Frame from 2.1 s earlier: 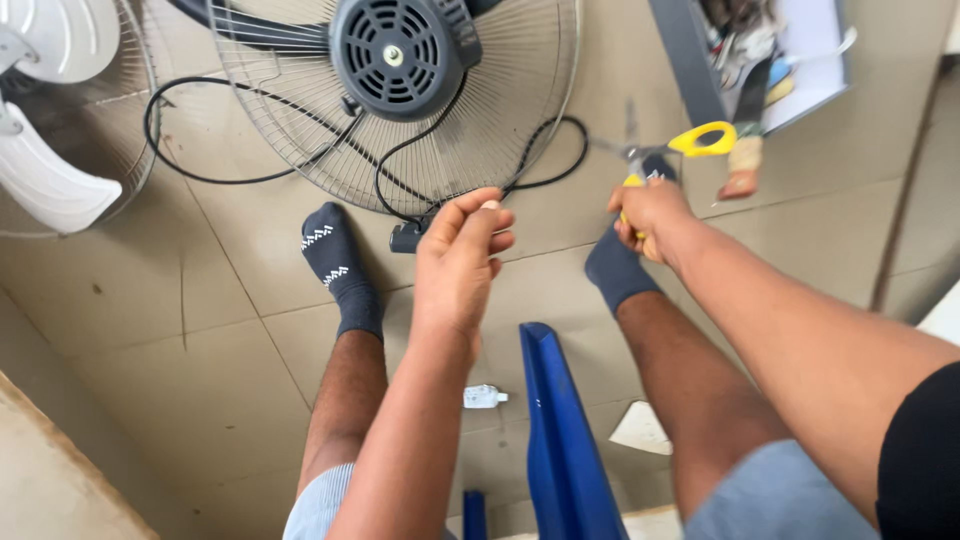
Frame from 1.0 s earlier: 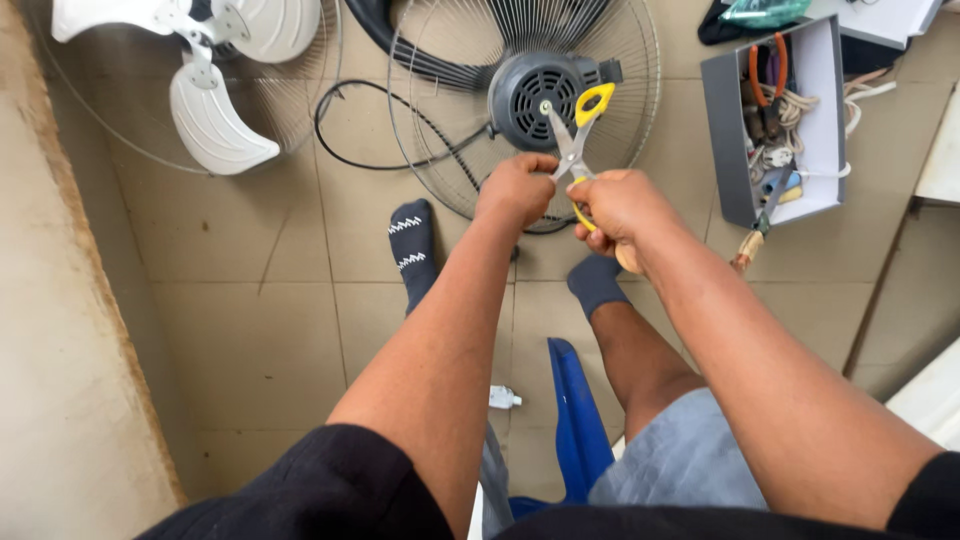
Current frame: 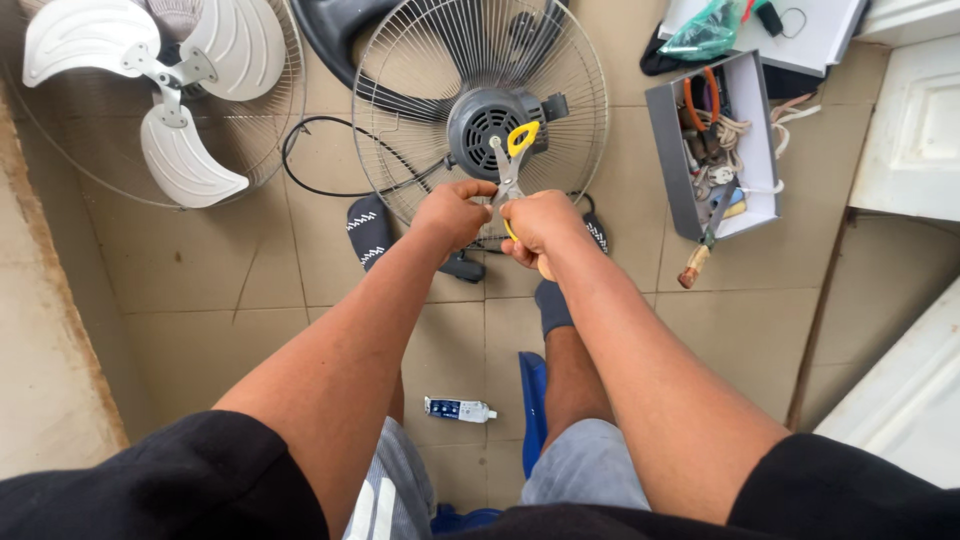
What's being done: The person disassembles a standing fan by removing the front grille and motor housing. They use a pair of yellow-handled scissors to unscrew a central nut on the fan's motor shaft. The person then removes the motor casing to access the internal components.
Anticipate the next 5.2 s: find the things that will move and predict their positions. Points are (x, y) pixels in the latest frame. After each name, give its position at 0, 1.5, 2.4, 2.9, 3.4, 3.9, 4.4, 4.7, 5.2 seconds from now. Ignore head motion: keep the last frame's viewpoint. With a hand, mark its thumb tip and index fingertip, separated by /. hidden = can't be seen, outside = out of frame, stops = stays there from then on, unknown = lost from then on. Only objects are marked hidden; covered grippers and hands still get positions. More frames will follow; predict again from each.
left hand: (491, 215)/(495, 194) (493, 215)/(498, 196) (490, 216)/(496, 195) (492, 214)/(498, 193) (488, 204)/(495, 187) (424, 128)/(445, 149) (509, 170)/(522, 192) (514, 169)/(517, 189) (475, 155)/(468, 171)
right hand: (504, 207)/(505, 218) (506, 209)/(507, 221) (508, 212)/(509, 223) (508, 210)/(510, 223) (498, 221)/(529, 179) (512, 166)/(520, 176) (533, 191)/(523, 190) (529, 169)/(506, 180) (520, 173)/(512, 178)

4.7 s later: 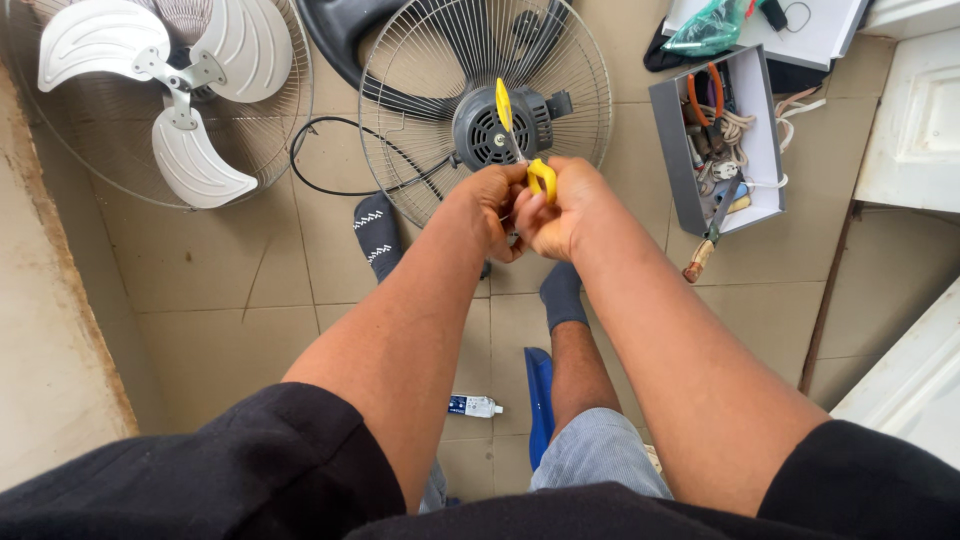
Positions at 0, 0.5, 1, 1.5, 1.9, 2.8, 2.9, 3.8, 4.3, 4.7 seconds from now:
yellow-handled scissors: (522, 153) (529, 154) (529, 141) (503, 157) (529, 158) (526, 160) (536, 147) (533, 153) (513, 145) (526, 151)
left hand: (526, 161)/(529, 179) (486, 148)/(479, 164) (519, 139)/(546, 160) (538, 155)/(521, 176) (524, 163)/(525, 182) (513, 137)/(541, 169) (513, 142)/(543, 157) (518, 138)/(558, 158) (516, 139)/(552, 158) (524, 149)/(534, 163)
right hand: (541, 159)/(519, 170) (534, 163)/(524, 169) (546, 161)/(521, 153) (537, 196)/(544, 196) (549, 169)/(525, 183) (528, 181)/(538, 165) (540, 143)/(544, 149) (570, 119)/(524, 147) (568, 145)/(538, 162) (559, 147)/(550, 190)

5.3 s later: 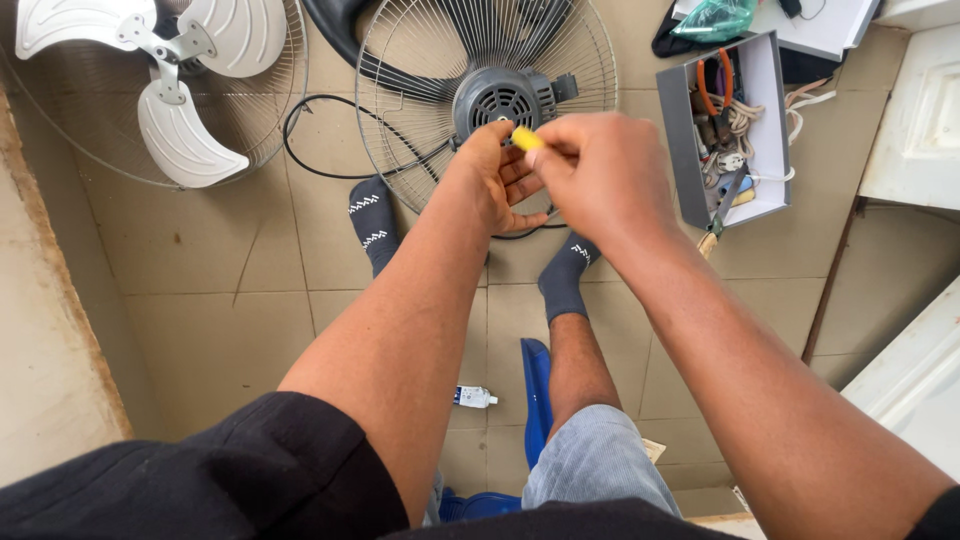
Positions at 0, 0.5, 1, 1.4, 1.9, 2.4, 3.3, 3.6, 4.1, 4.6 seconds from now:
yellow-handled scissors: (525, 138) (538, 127) (529, 133) (518, 128) (547, 132) (524, 131) (544, 133) (542, 136) (549, 148) (540, 140)
left hand: (510, 130)/(537, 146) (538, 114)/(539, 140) (517, 117)/(558, 134) (518, 120)/(559, 139) (517, 117)/(550, 138) (523, 116)/(554, 137) (542, 124)/(558, 136) (536, 127)/(561, 155) (530, 135)/(546, 153) (539, 123)/(553, 139)
right hand: (536, 157)/(538, 138) (578, 143)/(554, 177) (548, 133)/(519, 149) (564, 125)/(534, 143) (587, 122)/(539, 138) (555, 123)/(531, 154) (561, 153)/(540, 183) (586, 142)/(564, 156) (556, 149)/(538, 178) (577, 140)/(553, 174)

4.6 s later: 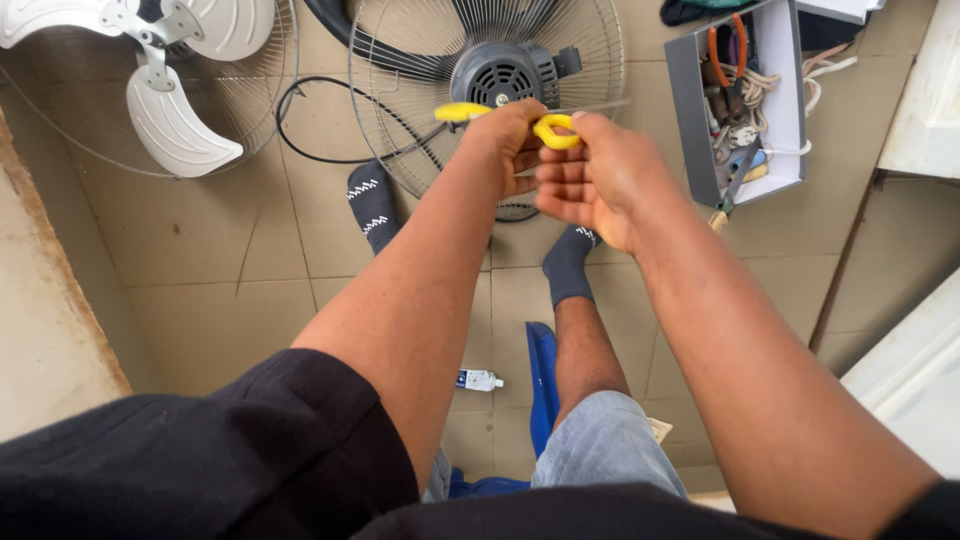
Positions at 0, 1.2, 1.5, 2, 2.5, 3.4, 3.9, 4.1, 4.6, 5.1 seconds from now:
yellow-handled scissors: (537, 120) (520, 110) (537, 112) (548, 112) (539, 106) (528, 105) (539, 111) (536, 119) (541, 98) (530, 111)
left hand: (537, 102)/(552, 118) (535, 95)/(554, 122) (537, 111)/(565, 132) (537, 91)/(561, 116) (540, 106)/(573, 125) (541, 94)/(564, 128) (527, 91)/(563, 108) (547, 101)/(551, 113) (535, 103)/(553, 119) (532, 92)/(564, 109)
right hand: (576, 119)/(551, 155) (580, 111)/(547, 138) (561, 134)/(544, 154) (570, 114)/(529, 162) (552, 127)/(532, 144) (550, 119)/(539, 128) (550, 123)/(538, 125) (605, 96)/(558, 158) (606, 93)/(554, 160) (585, 109)/(545, 176)

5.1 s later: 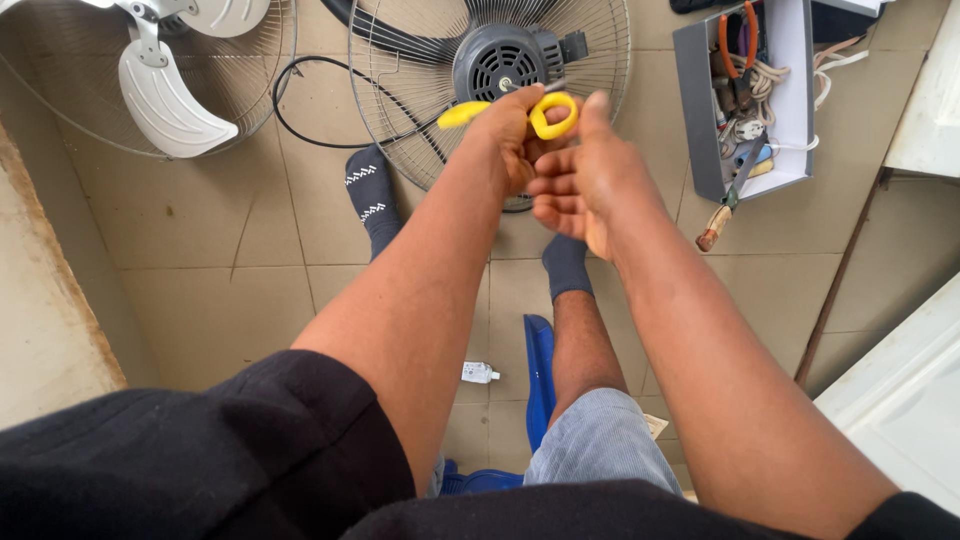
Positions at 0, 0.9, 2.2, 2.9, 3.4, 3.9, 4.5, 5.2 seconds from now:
yellow-handled scissors: (537, 105) (546, 99) (547, 121) (555, 104) (542, 115) (553, 108) (521, 127) (563, 117)
left hand: (538, 85)/(570, 104) (527, 77)/(563, 101) (512, 85)/(549, 119) (547, 97)/(559, 124) (551, 98)/(559, 121) (555, 105)/(557, 137) (545, 69)/(553, 120) (554, 103)/(558, 126)
right hand: (594, 104)/(550, 172) (563, 100)/(533, 111) (556, 102)/(527, 138) (597, 114)/(529, 165) (609, 105)/(553, 165) (594, 117)/(557, 164) (549, 119)/(545, 168) (588, 117)/(559, 164)

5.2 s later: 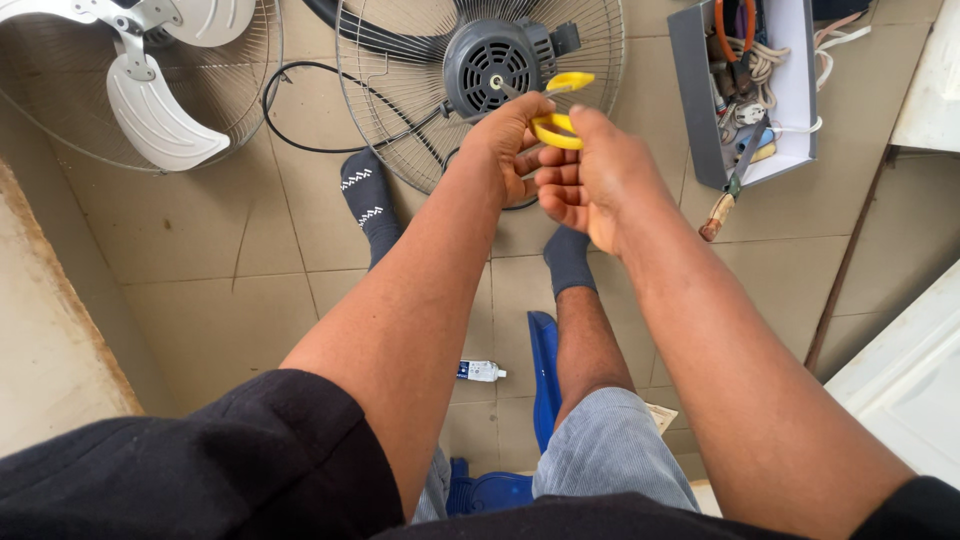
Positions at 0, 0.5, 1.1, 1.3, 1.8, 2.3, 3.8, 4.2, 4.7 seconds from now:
yellow-handled scissors: (555, 111) (538, 110) (551, 117) (553, 93) (526, 95) (539, 115) (532, 107) (524, 95) (543, 123)
left hand: (547, 96)/(553, 120) (540, 94)/(547, 114) (520, 84)/(556, 117) (542, 93)/(572, 109) (540, 75)/(560, 106) (516, 86)/(551, 114) (531, 92)/(549, 111) (514, 91)/(553, 122) (512, 83)/(547, 124)
right hand: (580, 110)/(553, 159) (585, 105)/(555, 161) (560, 113)/(538, 145) (565, 107)/(553, 115) (554, 123)/(527, 132) (561, 124)/(536, 132) (587, 101)/(543, 152) (553, 123)/(527, 130) (559, 113)/(519, 143)

